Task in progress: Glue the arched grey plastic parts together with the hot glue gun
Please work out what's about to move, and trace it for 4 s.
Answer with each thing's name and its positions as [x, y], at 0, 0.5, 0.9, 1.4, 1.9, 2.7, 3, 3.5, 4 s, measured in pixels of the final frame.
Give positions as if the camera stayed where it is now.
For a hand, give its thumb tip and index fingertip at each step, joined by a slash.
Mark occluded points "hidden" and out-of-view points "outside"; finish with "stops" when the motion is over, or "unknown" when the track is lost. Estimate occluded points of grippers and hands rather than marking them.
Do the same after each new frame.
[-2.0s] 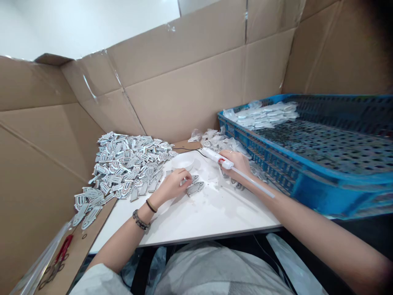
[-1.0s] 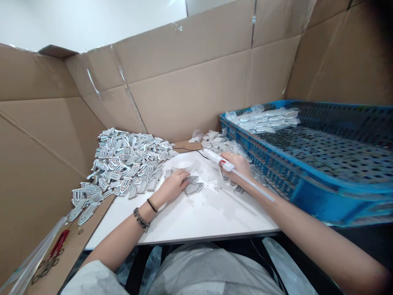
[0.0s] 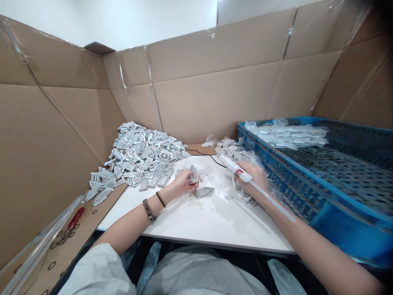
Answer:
white hot glue gun: [235, 169] [234, 171] [232, 174] [227, 180] [227, 180] [226, 180] [226, 180] [229, 178] [231, 177]
arched grey plastic part: [194, 175] [194, 171] [194, 172] [199, 172] [200, 173] [200, 172] [200, 173] [204, 174] [198, 176]
left hand: [195, 171]/[197, 175] [200, 171]/[195, 174] [199, 169]/[195, 176] [206, 177]/[203, 177] [206, 178]/[204, 177] [205, 176]/[205, 176] [205, 176]/[204, 177] [209, 180]/[207, 180] [199, 174]/[195, 176]
right hand: [236, 172]/[235, 175] [234, 176]/[228, 173] [233, 177]/[227, 176] [229, 185]/[222, 181] [229, 183]/[229, 185] [228, 183]/[225, 184] [228, 183]/[224, 183] [228, 180]/[225, 181] [227, 178]/[228, 183]

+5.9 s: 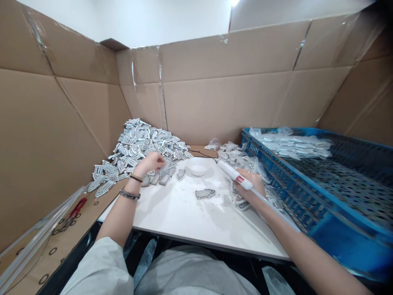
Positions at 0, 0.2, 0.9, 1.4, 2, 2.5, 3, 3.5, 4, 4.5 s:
white hot glue gun: [235, 175] [234, 176] [232, 177] [231, 179] [229, 182] [230, 181] [230, 182] stops
arched grey plastic part: [205, 193] [205, 193] [204, 188] [199, 173] [197, 172] [195, 171] [196, 171] [200, 172] [203, 173] [204, 174]
left hand: [167, 169]/[164, 169] [144, 168]/[146, 169] [204, 192]/[203, 188] [204, 177]/[200, 175] [200, 167]/[197, 173] [200, 178]/[199, 172] [202, 175]/[201, 174] [205, 177]/[204, 177] [208, 179]/[206, 178] [210, 178]/[208, 179]
right hand: [235, 178]/[233, 183] [235, 180]/[232, 181] [234, 180]/[230, 180] [233, 182]/[229, 182] [231, 186]/[223, 182] [231, 184]/[224, 180] [231, 185]/[223, 181] [230, 188]/[222, 184] [230, 186]/[229, 188] [229, 186]/[231, 188]

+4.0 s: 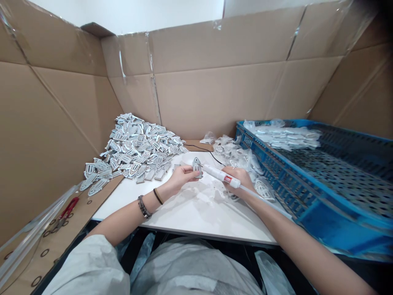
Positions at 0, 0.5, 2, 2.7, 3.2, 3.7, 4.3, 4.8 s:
white hot glue gun: [222, 176] [222, 176] [222, 176] [223, 176] [220, 176] [228, 167] [226, 168] [237, 161]
arched grey plastic part: [197, 167] [198, 168] [198, 171] [198, 172] [198, 172] [169, 159] hidden hidden
left hand: [203, 173]/[201, 172] [204, 172]/[203, 173] [201, 168]/[197, 168] [201, 168]/[197, 169] [200, 168]/[195, 171] [173, 158]/[170, 161] [150, 158]/[148, 161] [241, 201]/[238, 188]
right hand: [225, 179]/[224, 181] [224, 179]/[225, 181] [224, 180]/[220, 179] [225, 179]/[226, 182] [224, 180]/[222, 181] [229, 173]/[230, 177] [229, 173]/[228, 175] [237, 165]/[233, 163]

